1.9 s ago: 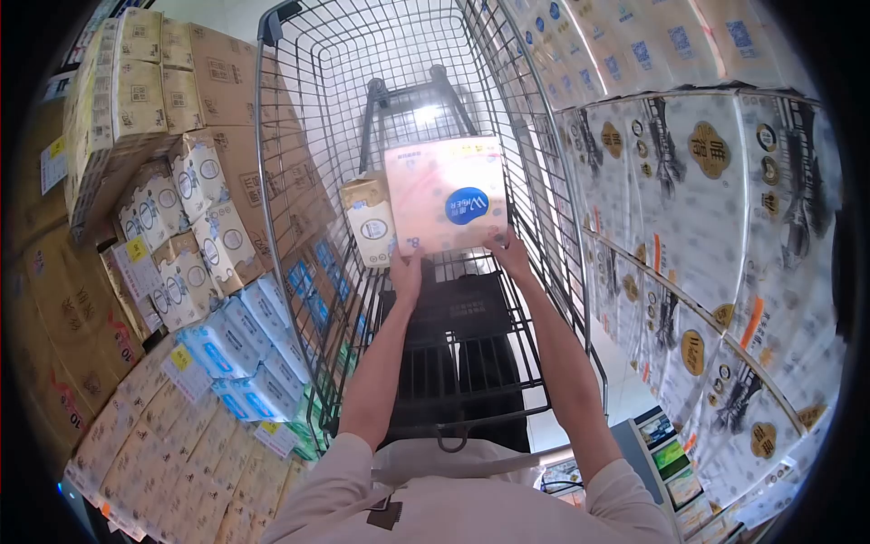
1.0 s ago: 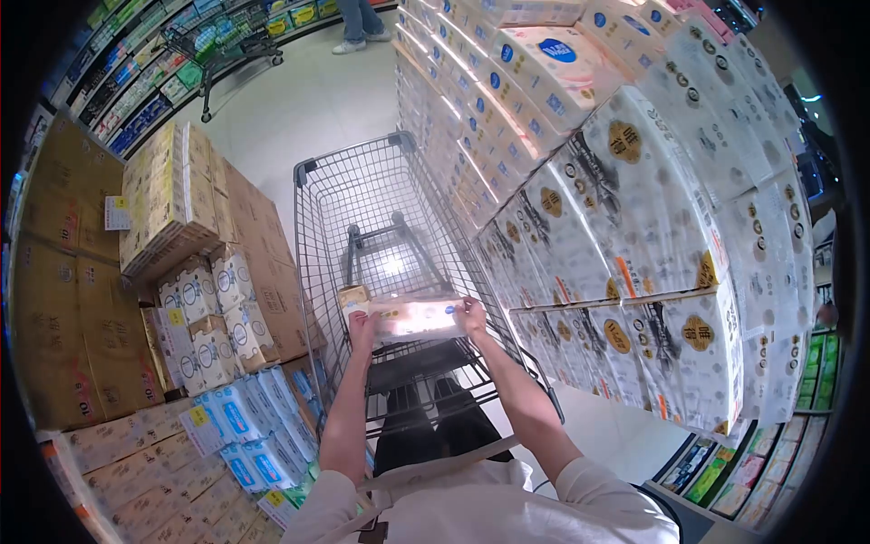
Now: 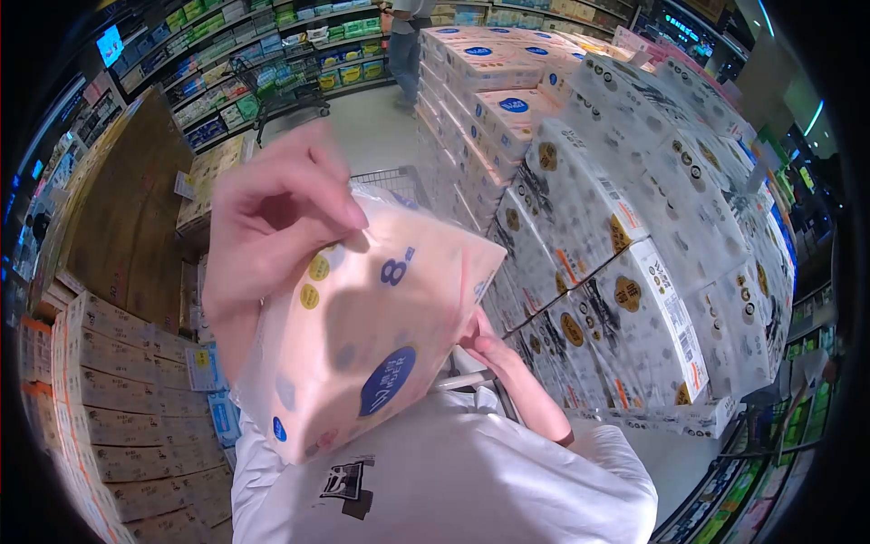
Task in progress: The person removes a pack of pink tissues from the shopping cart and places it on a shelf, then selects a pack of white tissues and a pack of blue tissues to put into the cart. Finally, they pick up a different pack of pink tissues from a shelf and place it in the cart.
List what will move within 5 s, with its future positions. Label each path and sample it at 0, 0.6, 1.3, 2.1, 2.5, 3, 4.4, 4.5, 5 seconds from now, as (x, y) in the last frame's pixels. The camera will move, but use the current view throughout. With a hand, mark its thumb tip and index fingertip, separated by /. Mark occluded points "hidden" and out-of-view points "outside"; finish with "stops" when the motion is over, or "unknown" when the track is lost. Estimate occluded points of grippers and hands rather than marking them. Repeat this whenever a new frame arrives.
pink tissue pack: (374, 333) (415, 255) (372, 203) (443, 118) (481, 96) (502, 97) (515, 94) stops
wire shopping cart: (387, 186) (387, 186) (387, 186) (387, 186) (387, 186) (387, 186) (348, 146) (331, 155) (312, 222)
left hand: (355, 229)/(355, 225) (305, 290)/(330, 263) (286, 201)/(316, 195) (398, 108)/(396, 112) (441, 80)/(448, 87) (469, 84)/(453, 90) (333, 261)/(323, 255) (315, 279)/(305, 273) (319, 293)/(313, 288)
right hand: (483, 332)/(448, 280) (487, 305)/(460, 283) (409, 271)/(415, 252) (460, 140)/(472, 146) (503, 97)/(518, 114) (509, 115)/(517, 128) (420, 185)/(420, 184) (420, 228)/(418, 221) (435, 283)/(436, 261)

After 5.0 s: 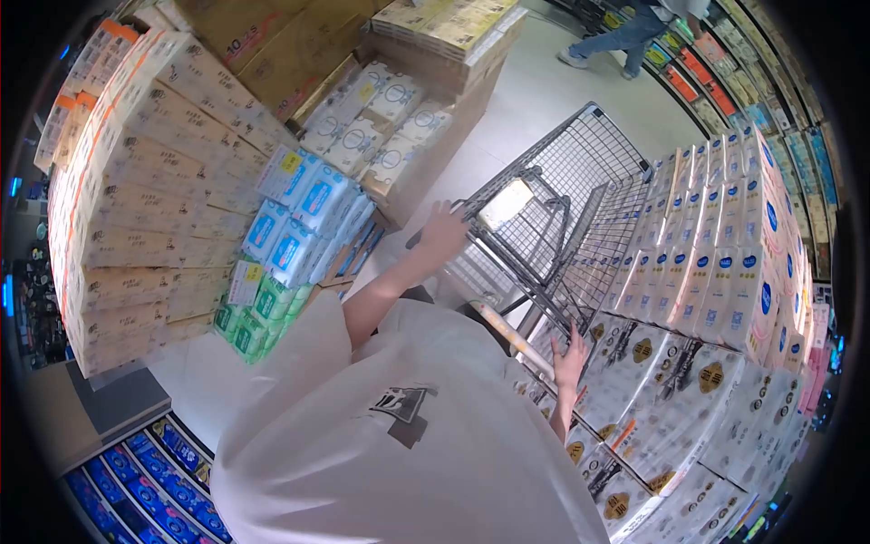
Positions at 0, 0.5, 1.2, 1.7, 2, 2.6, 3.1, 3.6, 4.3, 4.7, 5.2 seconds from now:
wire shopping cart: (551, 231) (507, 230) (481, 233) (490, 263) (473, 291) (450, 333) (403, 351) (366, 364) (377, 359) (402, 355) (467, 326)
left hand: (465, 240)/(464, 228) (436, 244)/(436, 233) (412, 247)/(414, 241) (399, 276)/(402, 267) (386, 300)/(388, 287) (351, 330)/(359, 323) (334, 348)/(335, 340) (313, 360)/(318, 349) (297, 358)/(304, 354) (306, 350)/(315, 348) (342, 330)/(349, 329)
right hand: (554, 340)/(574, 324) (532, 341)/(545, 336) (525, 332)/(539, 329) (520, 349)/(536, 341) (509, 365)/(526, 356) (479, 394)/(497, 384) (453, 414)/(473, 404) (426, 431)/(448, 423) (406, 439)/(419, 437) (419, 433)/(430, 431) (460, 409)/(472, 405)

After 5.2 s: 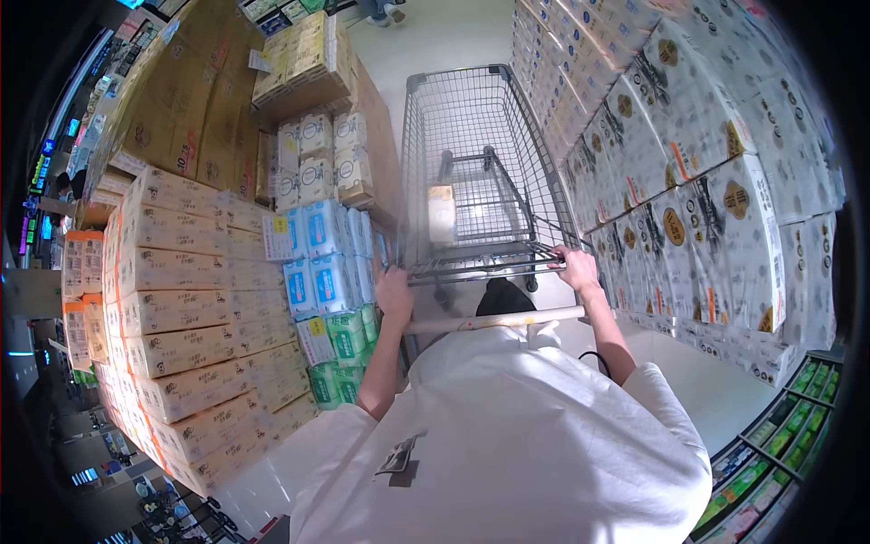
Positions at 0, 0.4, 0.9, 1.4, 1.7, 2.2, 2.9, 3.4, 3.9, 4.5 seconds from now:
wire shopping cart: (478, 184) (513, 127) (527, 94) (498, 50) (498, 30) (502, 20) (505, 27) (526, 51) (560, 104) (575, 154)
left hand: (403, 282)/(407, 278) (404, 249)/(412, 244) (406, 218)/(412, 216) (397, 176)/(400, 177) (392, 148)/(396, 147) (389, 116)/(389, 116) (384, 108)/(383, 110) (395, 131)/(394, 131) (407, 181)/(405, 178) (415, 230)/(412, 226)
right hand: (550, 265)/(556, 255) (558, 227)/(557, 217) (561, 203)/(553, 188) (546, 165)/(538, 155) (537, 142)/(529, 130) (522, 116)/(519, 108) (513, 113)/(515, 109) (528, 135)/(528, 128) (547, 175)/(550, 172) (564, 234)/(563, 227)

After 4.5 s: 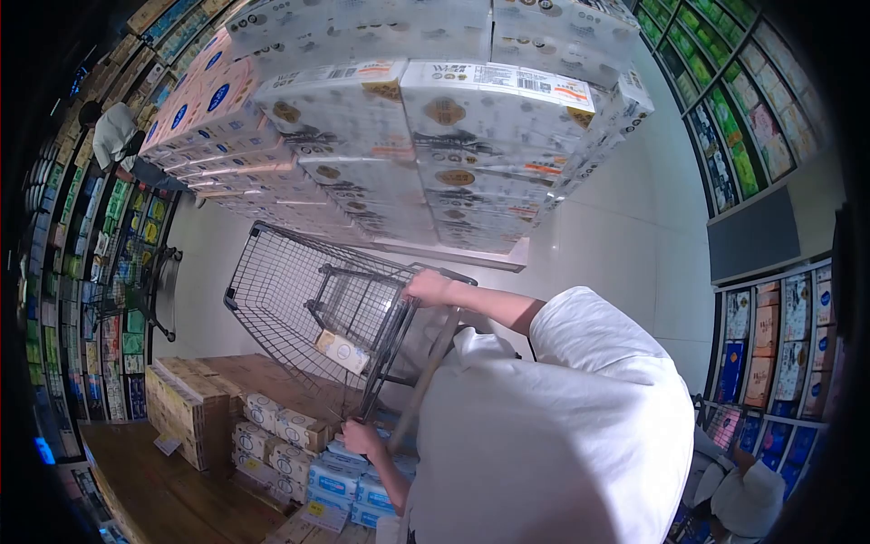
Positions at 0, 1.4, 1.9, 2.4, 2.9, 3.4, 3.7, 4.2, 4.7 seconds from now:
white tissue pack: (492, 120) (492, 120) (492, 120) (487, 118) (480, 127) (482, 174) (483, 206) (458, 243) (438, 301)
wire shopping cart: (330, 313) (403, 297) (373, 322) stops
left hand: (361, 423)/(357, 425) (434, 417)/(422, 415) (468, 312)/(454, 297) (548, 111)/(571, 69) (550, 132)/(570, 92) (497, 187)/(444, 189) (468, 205)/(440, 218) (435, 292)/(420, 286) (392, 344)/(407, 327)
right hand: (416, 302)/(409, 299) (490, 281)/(474, 281) (495, 247)/(477, 239) (545, 177)/(518, 169) (553, 188)/(521, 181) (568, 172)/(537, 170) (571, 172)/(529, 176) (549, 211)/(512, 198) (482, 267)/(466, 248)

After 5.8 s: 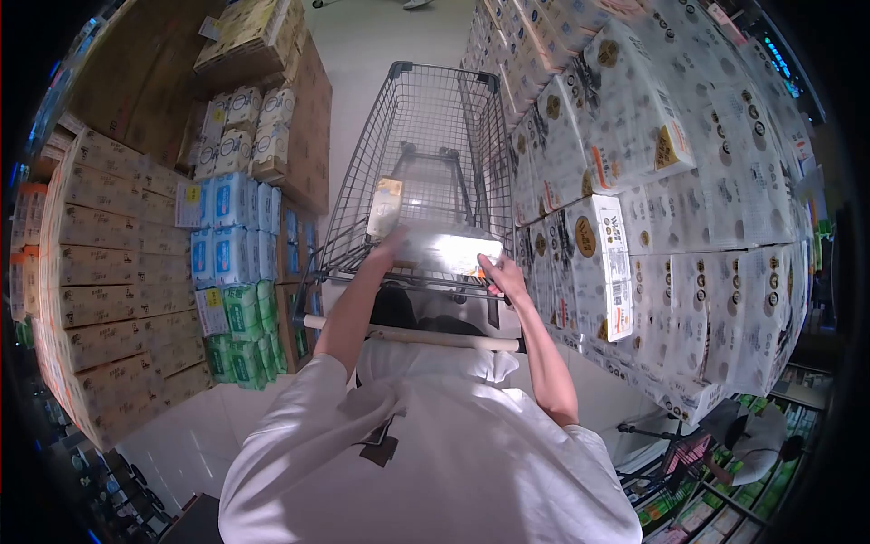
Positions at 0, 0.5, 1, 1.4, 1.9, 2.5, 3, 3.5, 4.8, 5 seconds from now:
wire shopping cart: (424, 190) (424, 190) (454, 200) (461, 207) (456, 214) (481, 225) (477, 228) (443, 252) (383, 431) (377, 467)
left hand: (408, 228)/(415, 232) (416, 241)/(411, 245) (359, 252)/(355, 242) (350, 248)/(347, 258) (344, 248)/(344, 257) (357, 269)/(354, 276) (354, 265)/(351, 272) (337, 271)/(336, 279) (323, 418)/(319, 417) (314, 436)/(310, 434)
right hand: (480, 256)/(489, 263) (468, 265)/(480, 268) (492, 275)/(491, 276) (495, 274)/(492, 280) (486, 274)/(487, 280) (501, 284)/(501, 286) (499, 283)/(497, 285) (484, 302)/(486, 301) (448, 452)/(451, 449) (430, 477)/(431, 475)

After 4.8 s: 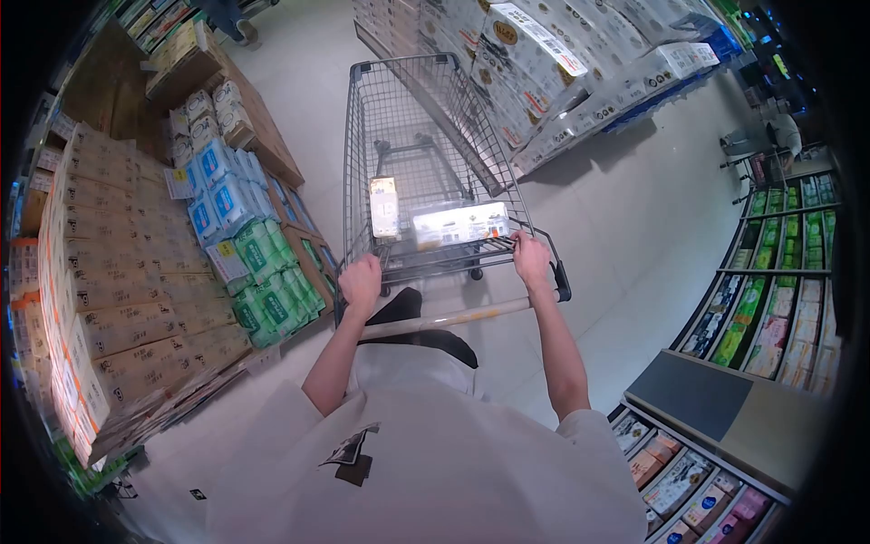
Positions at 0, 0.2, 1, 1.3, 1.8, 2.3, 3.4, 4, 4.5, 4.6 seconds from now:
wire shopping cart: (428, 170) (441, 206) (474, 325) (495, 337) (528, 330) (562, 288) (611, 216) (652, 197) (668, 185) (673, 181)
left hand: (370, 254)/(368, 267) (370, 286)/(366, 296) (382, 363)/(374, 368) (397, 356)/(388, 357) (436, 328)/(425, 329) (480, 279)/(470, 279) (563, 201)/(549, 205) (610, 178)/(597, 182) (636, 165)/(623, 170) (642, 162)/(629, 167)
right hand: (516, 242)/(516, 238) (518, 283)/(517, 281) (499, 414)/(497, 405) (495, 428)/(493, 417) (505, 427)/(503, 415) (532, 392)/(529, 378) (607, 316)/(602, 313) (645, 283)/(641, 281) (665, 265)/(661, 263) (671, 260)/(666, 258)

